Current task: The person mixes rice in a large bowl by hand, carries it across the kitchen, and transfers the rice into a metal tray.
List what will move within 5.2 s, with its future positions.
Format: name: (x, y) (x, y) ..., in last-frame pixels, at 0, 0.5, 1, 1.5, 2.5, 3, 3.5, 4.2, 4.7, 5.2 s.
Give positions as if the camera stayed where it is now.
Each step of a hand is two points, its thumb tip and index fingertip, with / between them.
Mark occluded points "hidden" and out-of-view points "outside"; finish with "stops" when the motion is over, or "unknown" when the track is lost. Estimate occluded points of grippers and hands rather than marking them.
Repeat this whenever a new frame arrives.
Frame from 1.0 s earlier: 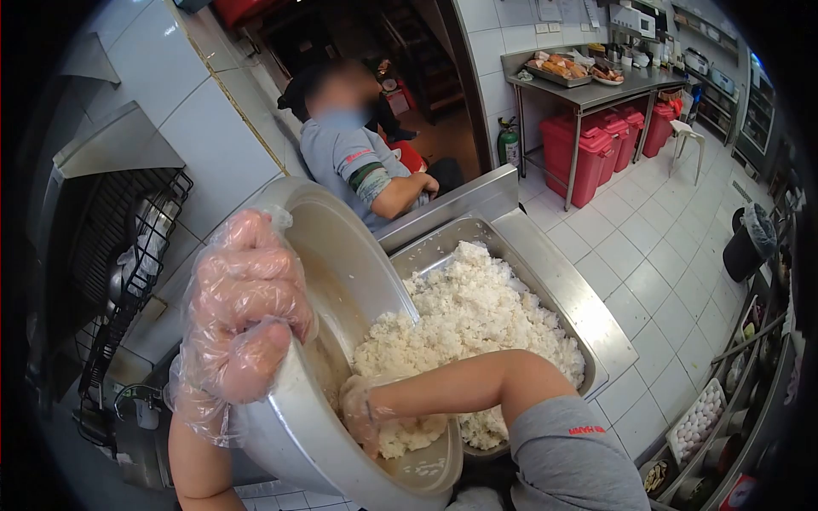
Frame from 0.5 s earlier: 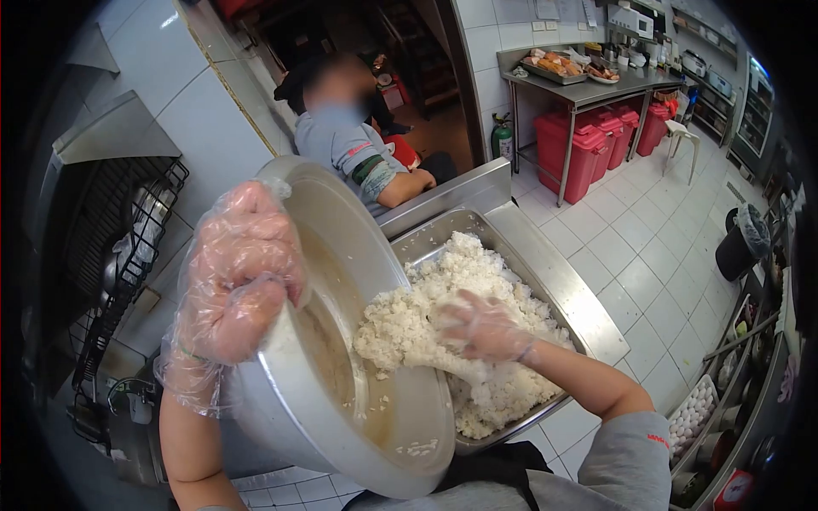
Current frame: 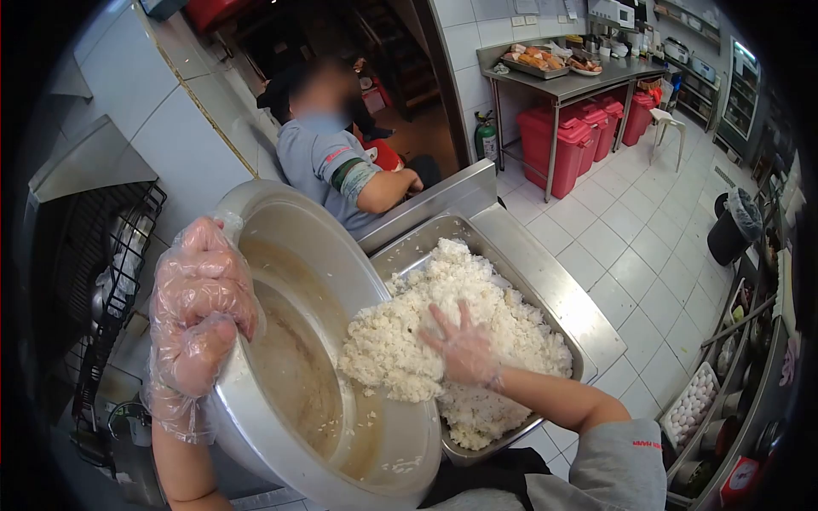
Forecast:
large round metal bowl: (317, 347) (278, 367) (308, 351) (287, 397) (310, 391) (309, 379) (334, 377) (319, 415) (308, 421) (304, 412)
cooked white rice: (450, 337) (436, 346) (456, 335) (464, 356) (480, 348) (480, 348) (480, 348) (478, 355) (469, 356) (464, 341)
left hand: (244, 338)/(237, 328) (249, 362)/(242, 347) (264, 330)/(255, 315) (247, 408)/(236, 388) (263, 432)/(251, 413) (283, 439)/(272, 413) (293, 440)/(256, 399) (270, 467)/(249, 430) (258, 462)/(243, 430) (249, 456)/(237, 431)
right hand: (452, 364)/(426, 329) (379, 313)/(381, 304) (396, 357)/(390, 344) (375, 321)/(368, 300) (322, 276)/(320, 275) (361, 439)/(355, 432) (440, 397)/(419, 371) (438, 308)/(434, 287) (482, 368)/(486, 328) (491, 293)/(492, 294)

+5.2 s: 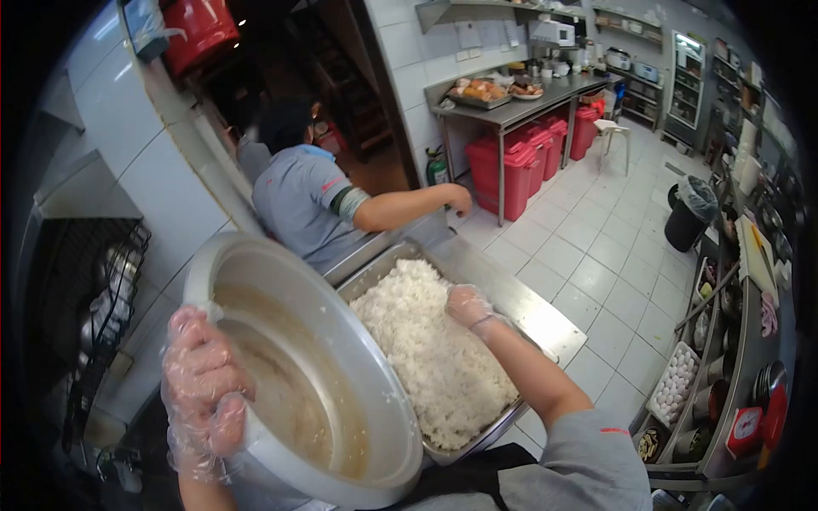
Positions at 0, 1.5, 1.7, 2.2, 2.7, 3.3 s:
large round metal bowl: (297, 370) (273, 358) (274, 345) (285, 348) (289, 358) (263, 394)
left hand: (253, 408)/(241, 396) (261, 400)/(247, 384) (262, 375)/(247, 363) (302, 404)/(283, 387) (297, 436)/(289, 417) (330, 461)/(292, 402)
right hand: (450, 307)/(450, 308) (378, 253)/(386, 272) (378, 294)/(389, 305) (355, 398)/(344, 379) (298, 341)/(293, 339) (366, 377)/(362, 372)

